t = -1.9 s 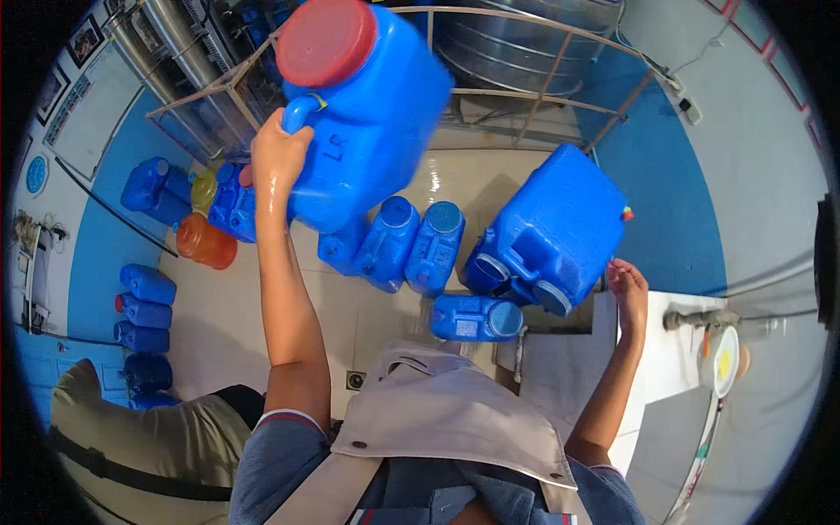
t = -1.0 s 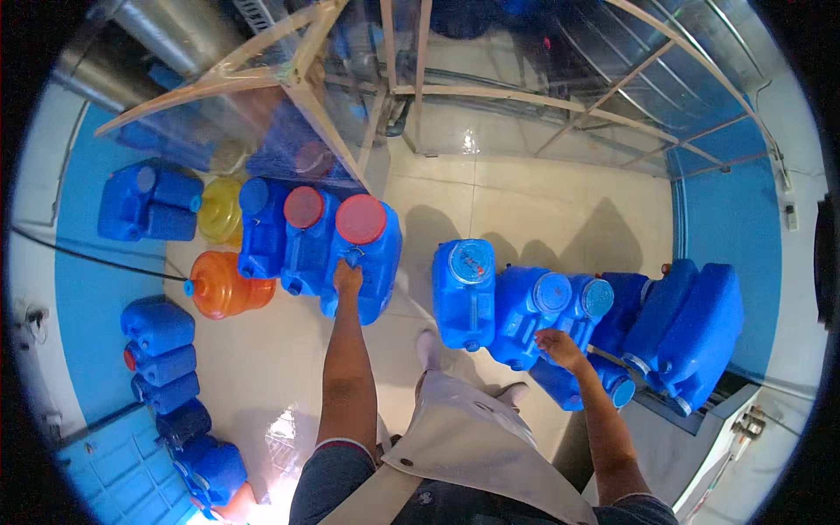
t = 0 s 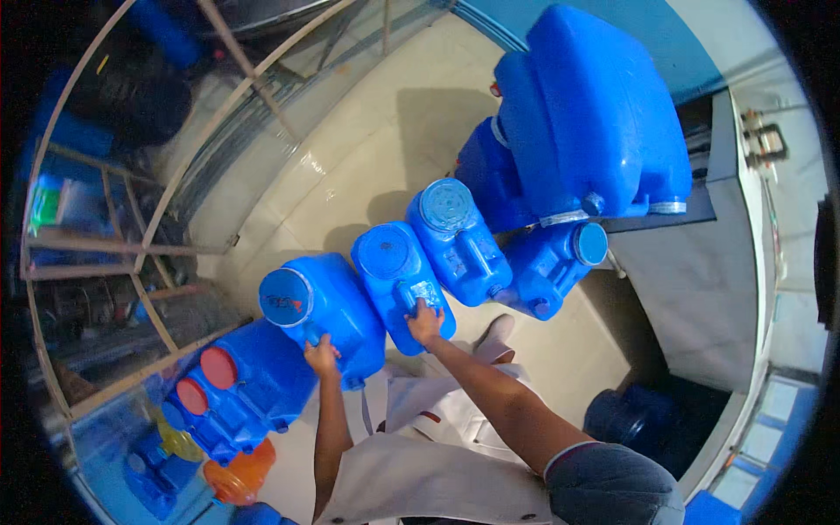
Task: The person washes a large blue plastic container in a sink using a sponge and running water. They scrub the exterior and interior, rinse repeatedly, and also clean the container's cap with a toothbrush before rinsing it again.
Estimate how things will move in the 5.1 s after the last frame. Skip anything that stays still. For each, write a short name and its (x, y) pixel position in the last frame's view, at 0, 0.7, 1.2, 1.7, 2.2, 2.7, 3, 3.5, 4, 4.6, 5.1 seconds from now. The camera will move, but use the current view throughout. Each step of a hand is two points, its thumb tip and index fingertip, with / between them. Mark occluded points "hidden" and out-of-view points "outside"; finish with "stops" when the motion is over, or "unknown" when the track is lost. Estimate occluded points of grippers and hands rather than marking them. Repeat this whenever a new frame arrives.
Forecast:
blue jerrycan with marked lid and white tap: (328, 315) (381, 221) (407, 219) (473, 215) stops
blue jerrycan with blue lid and red tap: (549, 268) (541, 263) (545, 287) (728, 338) (822, 284) (767, 265) (747, 249) (751, 248) (750, 257) stops
yellow sponge: (769, 155) (769, 155) (769, 155) (769, 155) (769, 155) (769, 155) (769, 155) (754, 144) (795, 220) (785, 232) (775, 242)
small dark blue cap: (541, 310) hidden hidden hidden hidden hidden hidden hidden hidden (794, 257) (792, 248)
large round blue lid: (591, 244) (586, 243) (594, 263) (770, 296) hidden (793, 260) (776, 230) (781, 245) (778, 245) (779, 278) (776, 267)
white and blue plastic lid seal: hidden hidden hidden (770, 313) hidden (796, 275) (792, 271) (786, 265) (779, 259) (781, 289) (778, 279)
left hand: (326, 333)/(320, 335) (433, 322)/(420, 323) (466, 316)/(447, 305) (750, 198)/(737, 184) unknown
right hand: (405, 317)/(418, 301) (545, 282)/(557, 283) (572, 306)/(571, 303) (783, 368)/(783, 354) unknown

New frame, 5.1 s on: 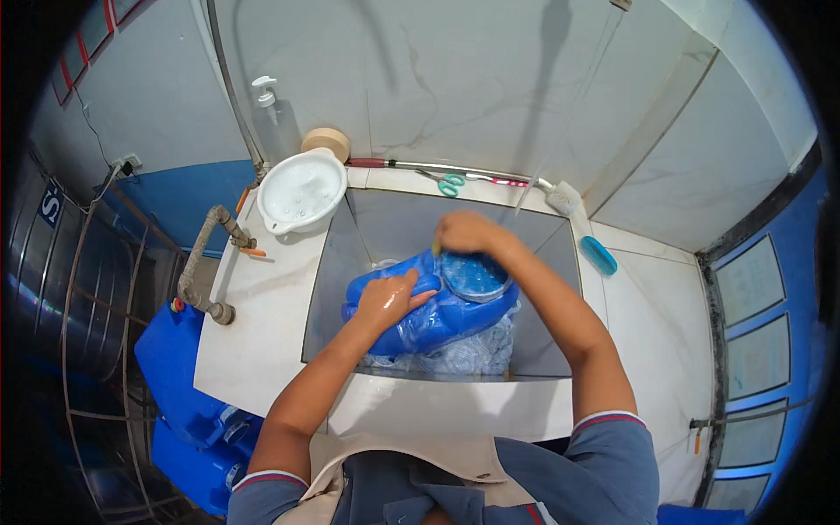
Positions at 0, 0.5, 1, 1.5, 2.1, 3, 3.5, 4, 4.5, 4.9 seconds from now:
blue jerrycan with blue lid and red tap: (430, 304) (424, 288) (416, 280) (405, 288) (417, 287) (414, 285) (417, 289) (422, 289) (420, 293) (432, 283)
yellow sponge: (438, 245) (417, 253) (394, 311) (385, 300) (454, 236) (426, 247) (411, 213) (448, 218) (442, 228) (496, 289)
small dark blue cap: (349, 312) (345, 325) (341, 336) (338, 345) (346, 341) (364, 218) (396, 205) (433, 212) (455, 248) (416, 208)
large round blue lid: (474, 270) (408, 211) (383, 217) (357, 230) (370, 229) (413, 329) (369, 330) (366, 323) (352, 316) (365, 316)
white and blue plastic lid seal: (474, 297) (423, 229) (401, 231) (371, 238) (385, 235) (388, 299) (391, 336) (389, 333) (374, 334) (378, 320)
left hand: (434, 296)/(410, 287) (399, 255)/(383, 267) (379, 256)/(365, 264) (354, 265)/(345, 280) (366, 266)/(357, 280) (394, 266)/(389, 252) (389, 266)/(381, 243) (415, 262)/(402, 246) (414, 287)/(408, 262) (382, 255)/(373, 242)
right hand: (441, 241)/(445, 242) (422, 276)/(414, 260) (394, 328)/(385, 309) (394, 310)/(388, 298) (454, 242)/(455, 236) (437, 261)/(429, 258) (416, 227)/(423, 217) (439, 222)/(443, 220) (444, 222)/(435, 226) (464, 290)/(470, 288)

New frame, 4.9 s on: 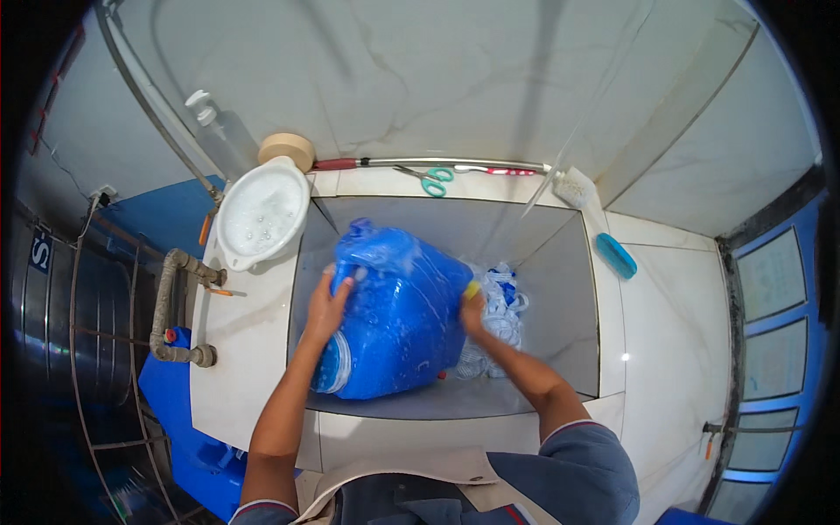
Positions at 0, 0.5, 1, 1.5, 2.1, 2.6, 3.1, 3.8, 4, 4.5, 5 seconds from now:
blue jerrycan with blue lid and red tap: (394, 312) (364, 329) (365, 323) (368, 330) (415, 316) (438, 308) (438, 312) (416, 310) (421, 308) (461, 292) (471, 292)
yellow sponge: (471, 290) (440, 311) (428, 297) (228, 247) (234, 255) stops
small dark blue cap: (360, 228) (304, 258) (312, 254) hidden hidden (432, 202) hidden hidden hidden (379, 230) (406, 225)
large round blue lid: (328, 364) (314, 378) (327, 370) (320, 370) (335, 328) (438, 329) (485, 242) (392, 226) (408, 223) (523, 240) (533, 243)
white and blue plastic lid seal: (343, 365) (328, 378) (341, 369) (335, 370) (361, 352) (435, 363) (481, 271) (409, 249) (427, 247) (517, 259) (524, 250)
left hand: (331, 294)/(320, 278) (309, 294)/(307, 293) (313, 291)/(306, 289) (313, 293)/(306, 290) (417, 269)/(408, 249) (453, 237)/(441, 218) (417, 276)/(409, 256) (392, 292)/(373, 287) (398, 282)/(379, 274) (471, 241)/(464, 224) (485, 237)/(487, 226)
right hand: (436, 297)/(443, 291) (437, 314)/(441, 315) (428, 296)/(428, 289) (251, 250)/(246, 233) (470, 187)/(465, 192) (477, 187)/(471, 193) (475, 184)/(470, 192) (477, 193)/(473, 201) (481, 195)/(475, 204) (474, 187)/(463, 194) (471, 179)/(466, 186)

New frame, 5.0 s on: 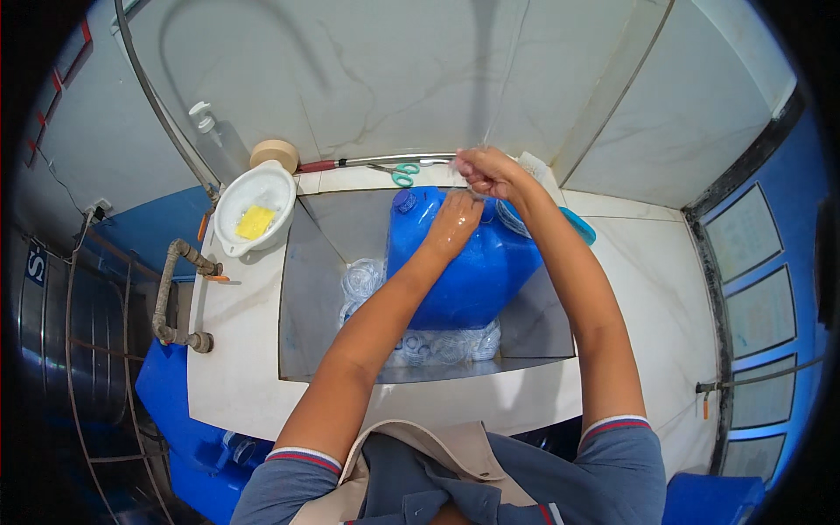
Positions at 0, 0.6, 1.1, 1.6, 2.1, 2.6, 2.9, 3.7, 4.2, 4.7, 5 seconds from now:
blue jerrycan with blue lid and red tap: (462, 260) (448, 269) (417, 284) (441, 265) (470, 278) (462, 311) (459, 327) (461, 328) (476, 326) stops
small dark blue cap: (404, 201) hidden hidden (360, 230) hidden hidden hidden (379, 346) (384, 287) (445, 223) (376, 229)
large round blue lid: (517, 215) (495, 199) (423, 222) (487, 199) (549, 244) (530, 323) (530, 335) (532, 336) (558, 325) stops
white and blue plastic lid seal: (509, 222) (492, 216) (433, 252) (484, 218) (529, 262) (512, 305) (499, 333) (503, 335) (539, 328) stops
left hand: (474, 211)/(475, 200) (468, 217)/(448, 209) (392, 267)/(377, 256) (449, 214)/(436, 198) (432, 256)/(437, 237) (395, 283)/(380, 288) (393, 356)/(384, 331) (394, 360)/(379, 339) (401, 271)/(397, 274) (447, 210)/(450, 205) (385, 235)/(377, 229)
right hand: (459, 158)/(454, 164) (467, 163)/(462, 166) (469, 163)/(464, 166) (464, 157)/(455, 161) (453, 232)/(465, 236) (414, 317)/(441, 305) (417, 355)/(441, 336) (418, 359)/(440, 342) (475, 302)/(485, 304) (426, 187)/(423, 189) (406, 180)/(408, 176)

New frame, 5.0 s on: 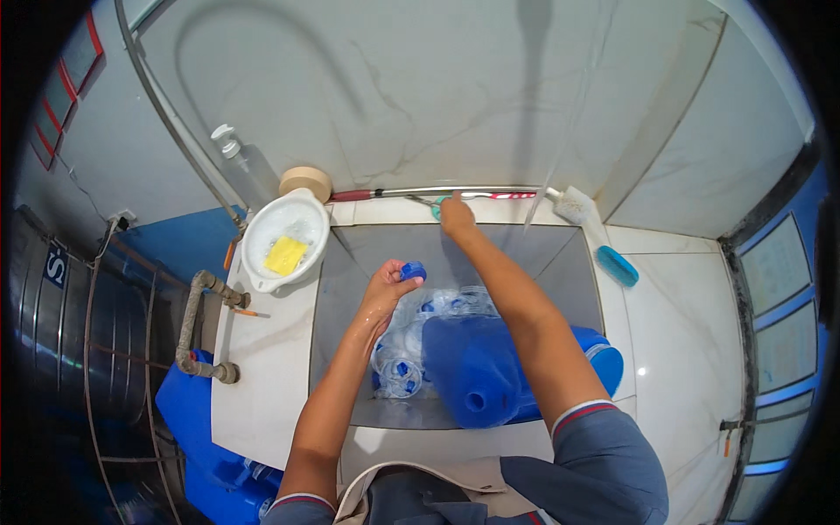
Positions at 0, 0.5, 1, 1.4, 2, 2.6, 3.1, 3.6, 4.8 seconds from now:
blue jerrycan with blue lid and red tap: (505, 370) (505, 370) (505, 370) (505, 370) (505, 370) (505, 370) (505, 370) (505, 370) (418, 377)
teal-handled scissors: (434, 206) (450, 303) (453, 338) (456, 342) (459, 345) (426, 355) (448, 292) (454, 302) (509, 390)
small dark blue cap: (412, 272) (398, 275) (404, 285) (404, 284) (405, 290) (396, 295) (418, 315) (403, 298) (277, 333)
large round blue lid: (604, 371) (604, 371) (604, 371) (604, 371) (604, 371) (604, 371) (604, 371) (604, 371) (463, 401)
white and blue plastic lid seal: (580, 388) (580, 388) (580, 388) (580, 388) (580, 388) (580, 388) (580, 388) (580, 388) (459, 442)
small blue plastic cap seal: (412, 272) (398, 276) (406, 287) (406, 288) (407, 294) (401, 294) (425, 317) (424, 325) hidden
left hand: (422, 278)/(414, 271) (412, 283)/(400, 276) (411, 290)/(407, 284) (414, 292)/(409, 288) (415, 300)/(410, 297) (412, 309)/(401, 308) (436, 331)/(424, 315) (406, 301)/(403, 293) (464, 380)/(466, 359)
right hand: (443, 213)/(445, 208) (449, 309)/(462, 331) (463, 327)/(460, 368) (468, 327)/(461, 373) (470, 332)/(463, 375) (424, 353)/(437, 385) (435, 312)/(446, 297) (441, 322)/(448, 307) (492, 383)/(500, 366)

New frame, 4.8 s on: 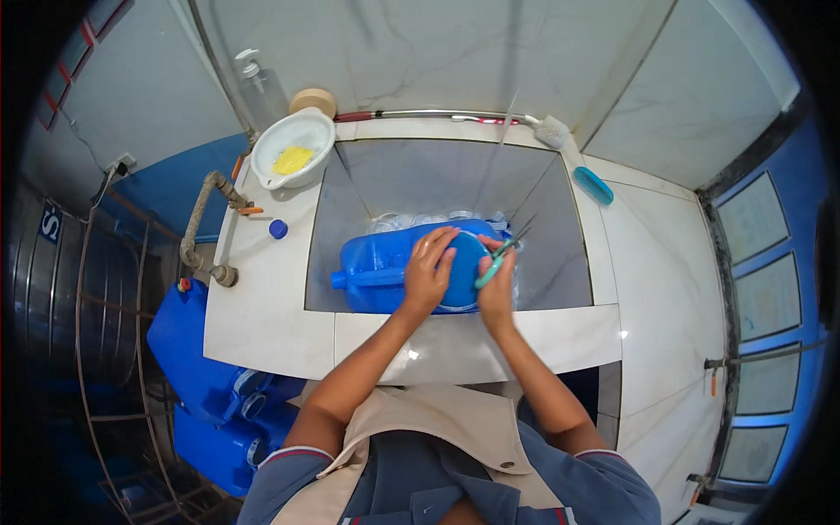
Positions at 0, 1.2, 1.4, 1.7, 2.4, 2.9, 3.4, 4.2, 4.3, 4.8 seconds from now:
teal-handled scissors: (500, 255) (435, 216) (442, 166) (394, 155) (414, 189) (414, 198) (406, 161) (371, 140) (427, 111) (444, 181)
large round blue lid: (458, 270) (424, 274) (395, 225) (405, 233) (400, 167) (386, 169) (389, 193) (362, 172) (367, 172) (336, 130)
white and blue plastic lid seal: (455, 308) (425, 311) (381, 182) (382, 202) (387, 140) (382, 151) (378, 170) (360, 173) (405, 160) (406, 188)
left hand: (458, 251)/(460, 233) (414, 252)/(392, 243) (382, 221)/(375, 216) (407, 214)/(392, 187) (388, 158)/(382, 152) (389, 170)/(378, 158) (393, 177)/(386, 174) (368, 193)/(355, 190) (360, 197)/(349, 198) (333, 151)/(320, 147)
right hand: (485, 252)/(491, 241) (425, 222)/(434, 216) (429, 173)/(423, 185) (401, 168)/(411, 161) (429, 183)/(409, 223) (412, 192)/(416, 231) (415, 175)/(422, 160) (387, 144)/(392, 133) (419, 127)/(425, 120) (451, 184)/(457, 178)

